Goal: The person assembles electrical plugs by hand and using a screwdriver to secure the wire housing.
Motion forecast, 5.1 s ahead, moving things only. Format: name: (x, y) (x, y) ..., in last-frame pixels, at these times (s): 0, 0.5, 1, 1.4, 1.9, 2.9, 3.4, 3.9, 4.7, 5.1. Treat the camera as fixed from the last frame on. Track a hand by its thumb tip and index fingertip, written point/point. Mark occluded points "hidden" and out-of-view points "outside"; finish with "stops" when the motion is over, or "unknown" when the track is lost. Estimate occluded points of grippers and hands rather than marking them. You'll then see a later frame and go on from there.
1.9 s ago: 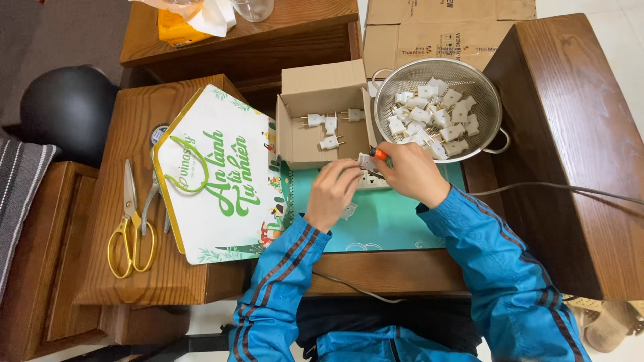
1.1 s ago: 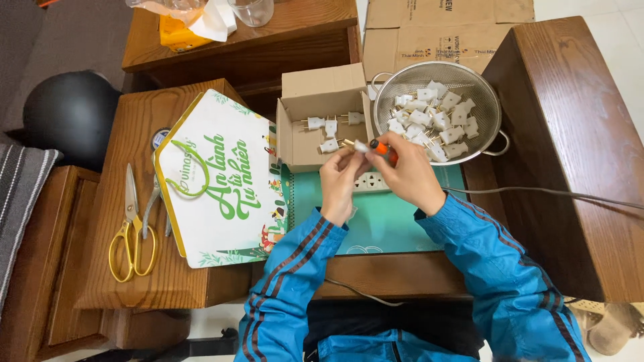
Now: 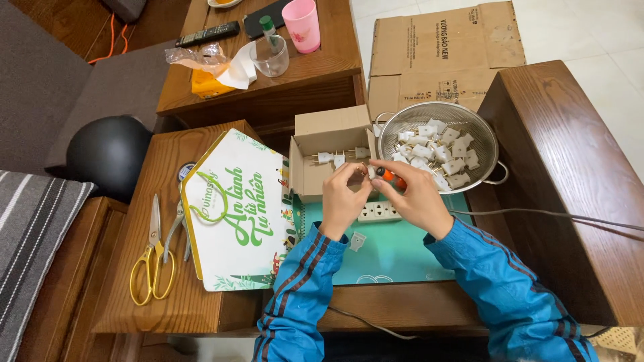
left hand: (367, 178)/(368, 174) (372, 175)/(373, 173) (368, 168)/(368, 160) (369, 169)/(369, 158) (374, 170)/(376, 161) (378, 173)/(378, 163) (377, 173)/(378, 164) (379, 175)/(376, 163) stops
right hand: (376, 182)/(369, 163) (380, 177)/(373, 163) (377, 177)/(372, 161) (376, 176)/(373, 160) (380, 177)/(377, 164) (379, 176)/(377, 164) (381, 180)/(378, 166) (383, 177)/(382, 168) (379, 181)/(373, 165) (382, 183)/(376, 166)

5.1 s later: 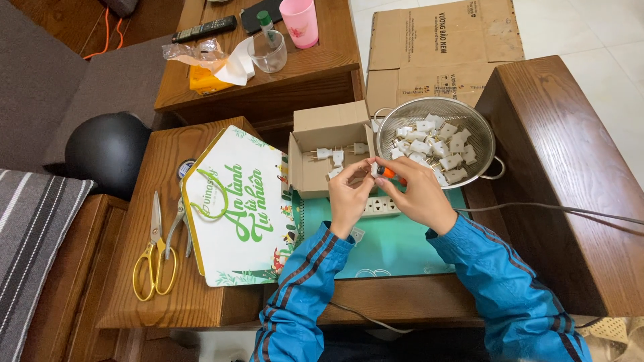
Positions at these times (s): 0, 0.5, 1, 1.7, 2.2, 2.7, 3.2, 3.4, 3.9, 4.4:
orange screwdriver: (389, 173) (393, 172) (393, 171) (394, 171) (394, 171) (395, 168) (371, 244) (365, 243) (362, 236) (396, 178)
white plug housing half: (374, 169) (378, 168) (379, 169) (380, 171) (379, 170) (381, 168) hidden hidden hidden (374, 237)
dark power cord with brass pins: (493, 207) (494, 208) (496, 210) (495, 213) (494, 211) (495, 211) (472, 199) (465, 192) (454, 188) (468, 187)
left hand: (373, 173)/(372, 159) (378, 171)/(376, 155) (377, 170)/(376, 161) (380, 172)/(379, 164) (376, 171)/(377, 164) (379, 173)/(380, 167) (355, 161)/(356, 157) (338, 157)/(338, 152) (307, 151)/(306, 148) (306, 151)/(304, 147)
right hand: (381, 180)/(375, 162) (382, 174)/(377, 163) (381, 175)/(378, 166) (380, 175)/(380, 167) (380, 176)/(381, 167) (385, 170)/(384, 168) (372, 257)/(369, 246) (375, 256)/(370, 240) (368, 251)/(362, 232) (393, 183)/(390, 171)

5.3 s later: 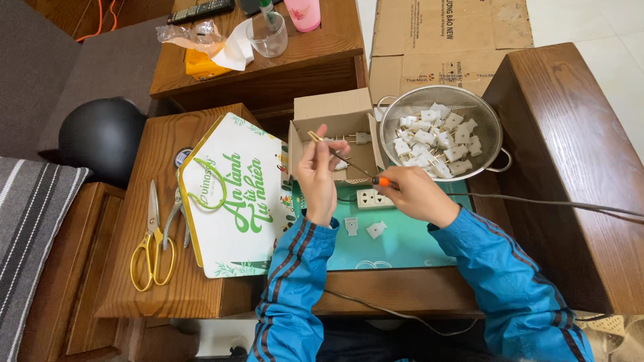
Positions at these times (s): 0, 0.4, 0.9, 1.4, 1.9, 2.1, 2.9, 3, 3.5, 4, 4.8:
orange screwdriver: (386, 182) (425, 162) (413, 150) (407, 153) (407, 151) (403, 151) (388, 155) stops
dark power cord with brass pins: (473, 195) (481, 197) (484, 197) (485, 197) (494, 200) (494, 202) (477, 196) stops
left hand: (322, 144)/(324, 127) (342, 147)/(339, 130) (348, 150)/(353, 142) (349, 151)/(354, 144) (351, 150)/(357, 145) (350, 150)/(355, 146) (339, 148)/(343, 142) stops
right hand: (381, 185)/(382, 188) (411, 161)/(397, 138) (418, 151)/(419, 144) (409, 155)/(411, 145) (420, 147)/(416, 147) (413, 150)/(411, 146) (394, 158)/(391, 152) (397, 157)/(393, 152) (414, 154)/(404, 147) (399, 162)/(397, 153) (403, 158)/(402, 149)

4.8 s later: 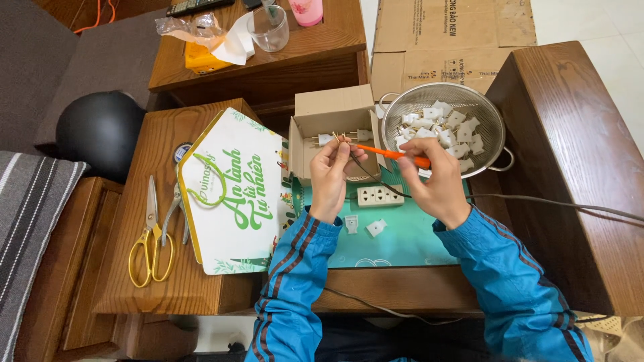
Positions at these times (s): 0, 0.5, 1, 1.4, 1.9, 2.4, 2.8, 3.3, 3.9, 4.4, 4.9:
orange screwdriver: (394, 156) (397, 152) (396, 157) (399, 157) (402, 159) (388, 174) (391, 177) (409, 164) (386, 184) (386, 186) (443, 161)
dark power cord with brass pins: (481, 195) (481, 196) (482, 198) (482, 199) (482, 199) (480, 203) (481, 202) (479, 195) (481, 204) (481, 204) (498, 195)
left hand: (345, 145)/(350, 139) (344, 145)/(347, 139) (343, 145)/(347, 140) (346, 147)/(349, 139) (348, 146)/(352, 140) (361, 152)/(365, 146) (361, 152)/(365, 146) (347, 146)/(352, 140) (353, 148)/(357, 141) (348, 147)/(352, 140) (345, 146)/(351, 138)
right hand: (406, 156)/(406, 147) (408, 153)/(403, 146) (406, 155)/(399, 150) (402, 158)/(406, 150) (403, 161)/(409, 157) (381, 176)/(380, 168) (381, 177)/(377, 173) (395, 160)/(387, 158) (379, 181)/(374, 174) (376, 182)/(372, 173) (444, 155)/(434, 147)

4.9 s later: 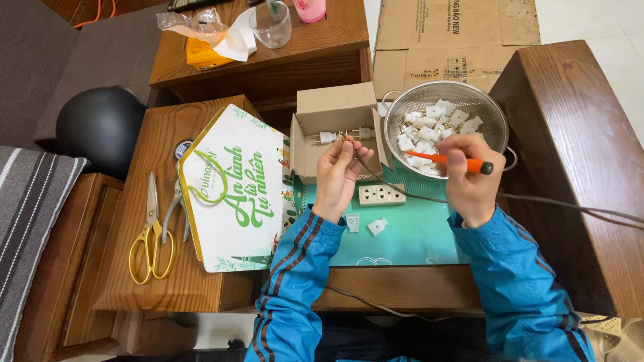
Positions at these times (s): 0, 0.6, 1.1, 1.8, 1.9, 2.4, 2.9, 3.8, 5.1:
orange screwdriver: (446, 160) (411, 160) (411, 160) (406, 150) stops
dark power cord with brass pins: (501, 195) (489, 200) stops
right hand: (448, 154)/(438, 145) (407, 161)/(411, 154) (405, 161)/(409, 155) (417, 153)/(420, 145) (417, 151)/(419, 143) (414, 151)/(417, 142) (416, 147)/(414, 147) (414, 151)/(420, 141) (414, 147)/(417, 153)

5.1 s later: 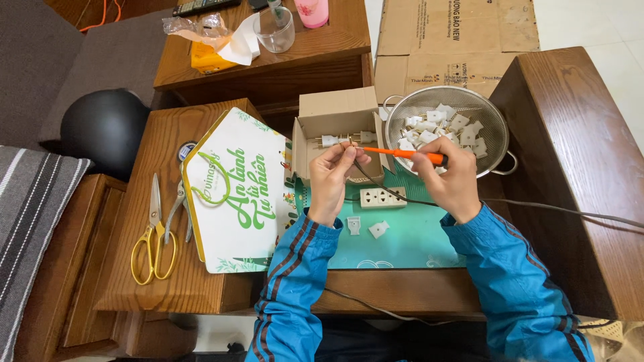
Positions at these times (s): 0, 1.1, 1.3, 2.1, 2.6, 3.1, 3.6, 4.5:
orange screwdriver: (406, 154) (405, 149) (406, 151) (405, 153) (412, 129) (392, 148) (399, 143) (391, 149)
left hand: (352, 149)/(355, 144) (350, 148)/(353, 143) (352, 149)/(355, 144) (351, 147)/(353, 142) (370, 157)/(371, 151) (389, 169)/(391, 165) (388, 167)/(394, 151) (396, 176)/(398, 166)
right hand: (415, 150)/(418, 156) (415, 153)/(418, 146) (413, 153)/(417, 144) (410, 156)/(412, 147) (425, 145)/(414, 136) (394, 165)/(391, 157) (404, 154)/(399, 150) (395, 158)/(391, 155)

